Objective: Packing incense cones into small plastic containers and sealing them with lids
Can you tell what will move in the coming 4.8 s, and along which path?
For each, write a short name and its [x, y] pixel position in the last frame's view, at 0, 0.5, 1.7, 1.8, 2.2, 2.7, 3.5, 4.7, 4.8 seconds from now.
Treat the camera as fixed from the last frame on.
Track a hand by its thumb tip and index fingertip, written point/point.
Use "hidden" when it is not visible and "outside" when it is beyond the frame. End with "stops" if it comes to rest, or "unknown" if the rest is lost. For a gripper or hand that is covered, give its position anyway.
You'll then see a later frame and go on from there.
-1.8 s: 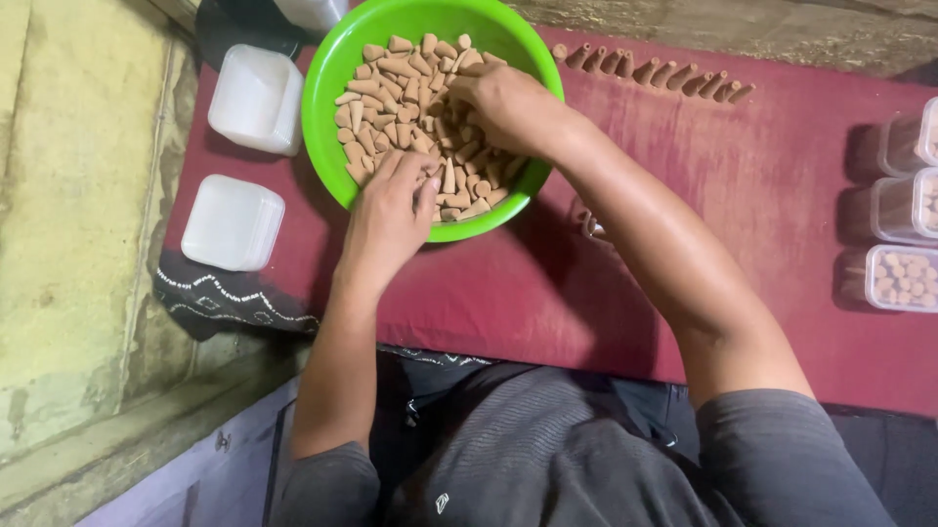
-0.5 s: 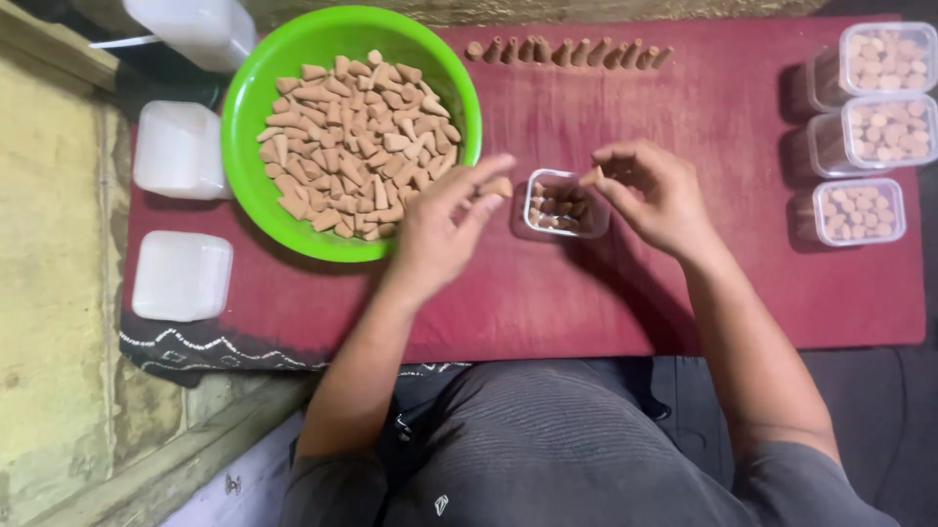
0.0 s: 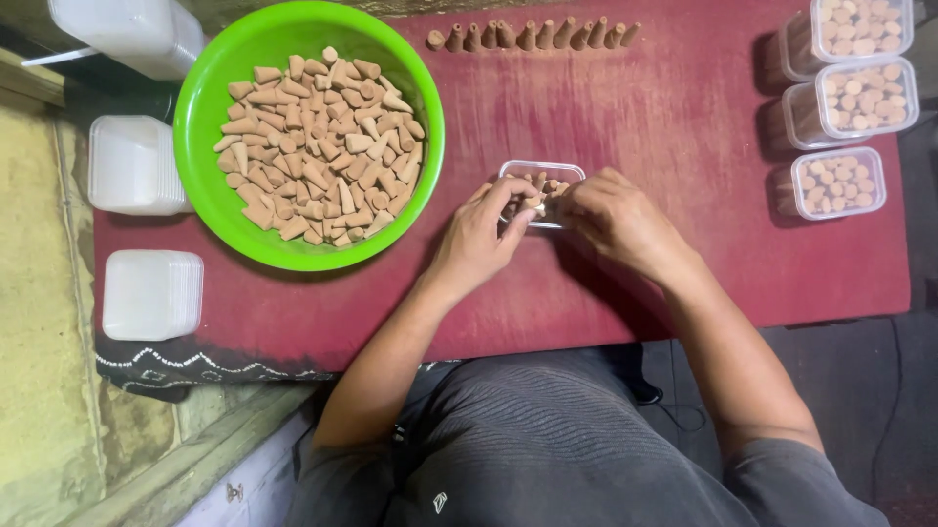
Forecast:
left hand: [533, 214]/[535, 191] [537, 215]/[539, 198] [571, 198]/[570, 195] [570, 199]/[570, 199] [572, 205]/[566, 196] [574, 199]/[567, 198] [562, 204]/[565, 198] [290, 218]/[302, 189] [247, 223]/[257, 193]
right hand: [573, 224]/[570, 217] [580, 224]/[586, 218] [596, 205]/[576, 176] [595, 205]/[577, 178] [585, 199]/[580, 183] [585, 199]/[582, 182] [585, 208]/[578, 191] [397, 128]/[379, 127] [368, 118]/[339, 114]

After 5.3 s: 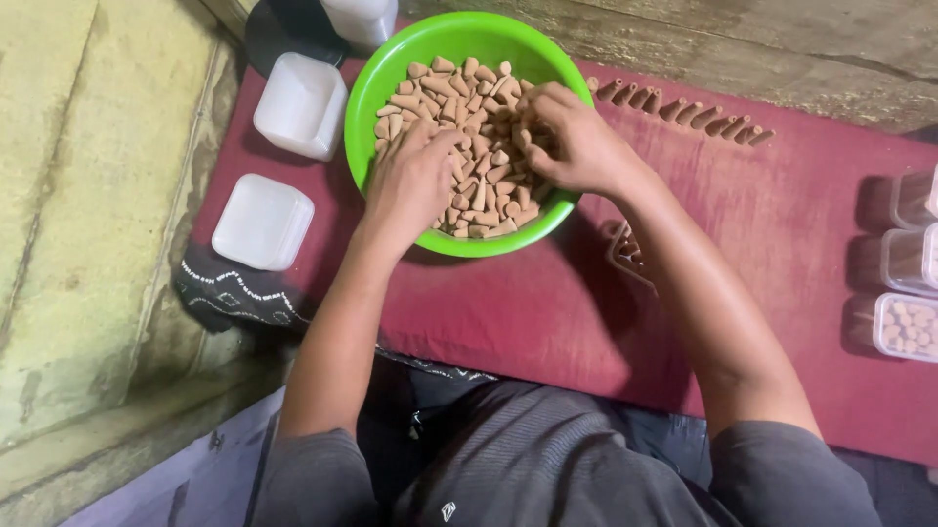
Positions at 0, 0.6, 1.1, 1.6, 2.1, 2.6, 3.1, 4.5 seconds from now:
tan incense cone: hidden hidden hidden hidden hidden [555, 103] [683, 194] hidden
left hand: [445, 162]/[463, 134] [400, 117]/[440, 94] [417, 116]/[420, 91] [417, 133]/[417, 103] [449, 136]/[452, 90] [450, 85]/[453, 81] [577, 198]/[587, 181] [639, 234]/[646, 226]
right hand: [532, 148]/[526, 131] [546, 127]/[548, 120] [541, 131]/[548, 126] [532, 126]/[540, 127] [533, 133]/[538, 127] [558, 113]/[551, 90] [683, 196]/[674, 173] [650, 241]/[658, 245]

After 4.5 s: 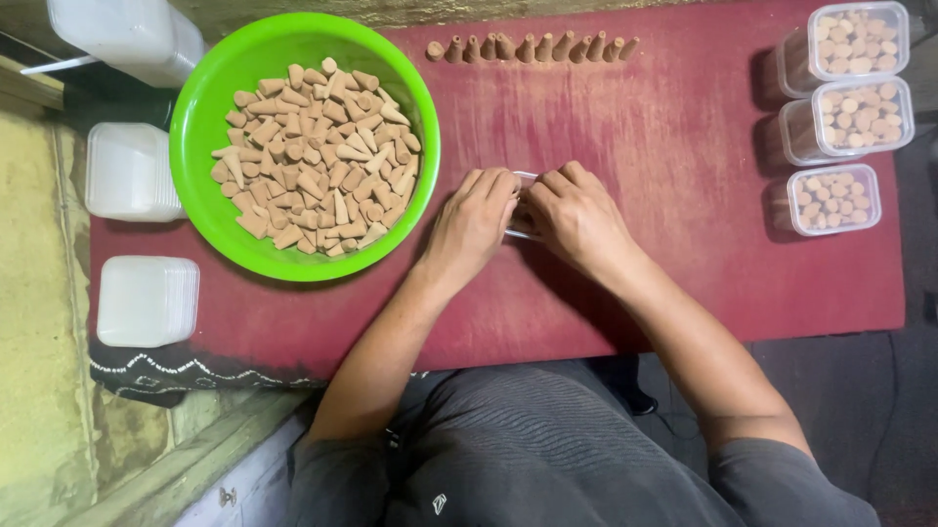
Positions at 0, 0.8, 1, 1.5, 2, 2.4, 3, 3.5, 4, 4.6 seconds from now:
left hand: [513, 201]/[515, 192] [522, 202]/[519, 201] [525, 199]/[522, 201] [514, 196]/[519, 198] [516, 194]/[519, 198] [520, 197]/[521, 201] [523, 197]/[521, 196] [390, 242]/[389, 247] [232, 260]/[214, 212] [263, 180]/[280, 151]
right hand: [528, 205]/[538, 205] [544, 207]/[549, 204] [543, 203]/[547, 204] [530, 217]/[539, 209] [544, 216]/[546, 212] [539, 219]/[551, 214] [540, 203]/[548, 202] [464, 188]/[476, 183] [295, 144]/[286, 139] [350, 133]/[337, 123]

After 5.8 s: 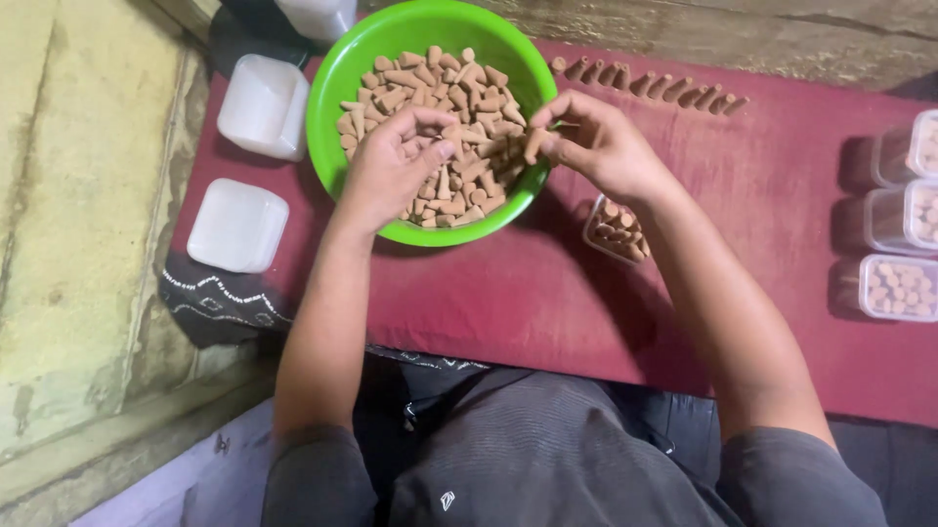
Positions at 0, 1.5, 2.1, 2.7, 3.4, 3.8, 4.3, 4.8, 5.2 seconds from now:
tan incense cone: hidden hidden hidden hidden [382, 138] [363, 126] [363, 125] [479, 184] [599, 225]
tan incense cone: hidden hidden hidden hidden hidden hidden [430, 160] [620, 189] [629, 231]
left hand: [452, 149]/[453, 125] [610, 227]/[606, 224] [415, 165]/[412, 133] [401, 174]/[397, 152] [368, 142]/[390, 113] [374, 133]/[360, 118] [368, 131]/[359, 122] [481, 193]/[475, 173] [603, 236]/[607, 222]
right hand: [539, 142]/[535, 134] [686, 218]/[687, 220] [526, 169]/[529, 161] [448, 191]/[435, 174] [451, 141]/[442, 134] [427, 188]/[414, 169] [451, 171]/[442, 154] [627, 193]/[631, 167] [633, 243]/[640, 231]

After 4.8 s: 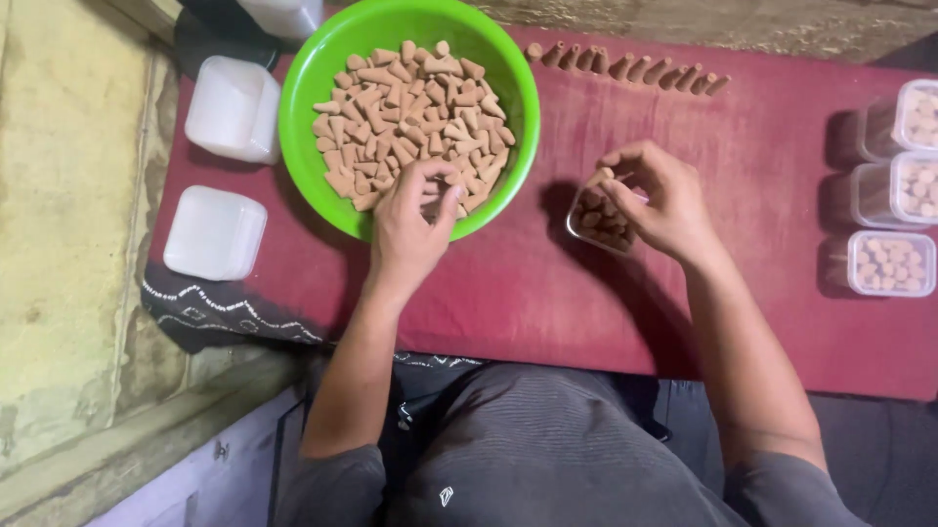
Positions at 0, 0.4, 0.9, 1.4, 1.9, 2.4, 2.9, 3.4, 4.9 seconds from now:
tan incense cone: [453, 181] [579, 217] hidden hidden hidden hidden hidden hidden hidden
tan incense cone: [598, 179] [612, 220] hidden hidden hidden hidden hidden hidden hidden
left hand: [455, 190]/[448, 170] [583, 227]/[586, 213] [591, 238]/[585, 233] [452, 185]/[453, 178] [397, 145]/[403, 127] [380, 155]/[368, 141] [374, 175]/[379, 163] [413, 169]/[396, 144] [584, 243]/[596, 221]
right hand: [606, 183]/[609, 156] [616, 232]/[622, 221] [628, 232]/[627, 225] [572, 185]/[571, 179] [425, 130]/[431, 123] [440, 140]/[419, 137] [502, 122]/[483, 94] [412, 122]/[382, 111] [640, 237]/[647, 220]

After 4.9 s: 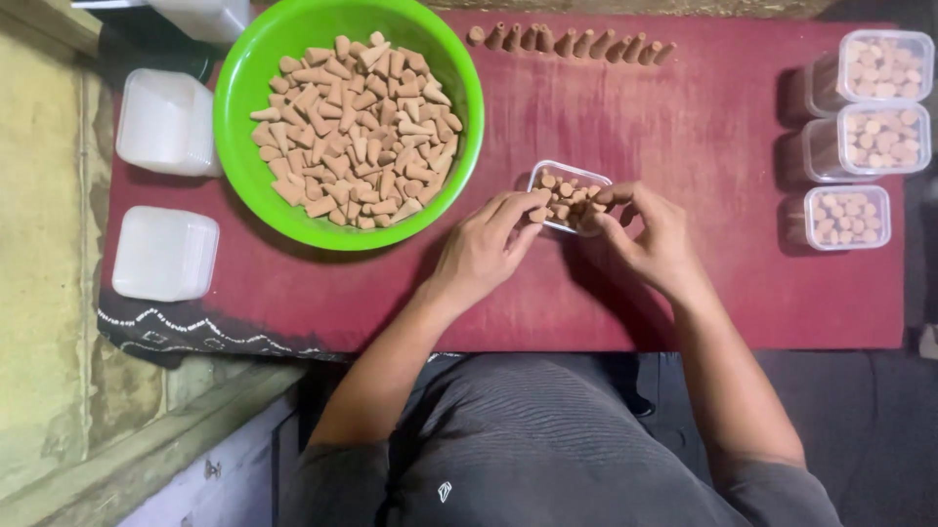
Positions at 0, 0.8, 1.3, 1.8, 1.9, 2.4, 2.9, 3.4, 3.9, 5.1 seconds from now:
tan incense cone: [538, 214] [562, 207] hidden hidden hidden hidden hidden hidden hidden hidden
left hand: [537, 228]/[545, 205] [560, 225]/[562, 219] [555, 224]/[559, 218] [560, 222]/[563, 219] [560, 219]/[560, 219] [498, 236]/[478, 243] [281, 171]/[274, 152] [305, 181]/[307, 167] [495, 229]/[499, 213] [522, 223]/[521, 212]
right hand: [594, 216]/[599, 198] [580, 210]/[583, 209] [575, 207]/[569, 204] [577, 215]/[568, 203] [577, 216]/[564, 203] [599, 188]/[587, 181] [386, 138]/[384, 125] [354, 110]/[353, 115] [558, 182]/[559, 161] [544, 176]/[546, 175]

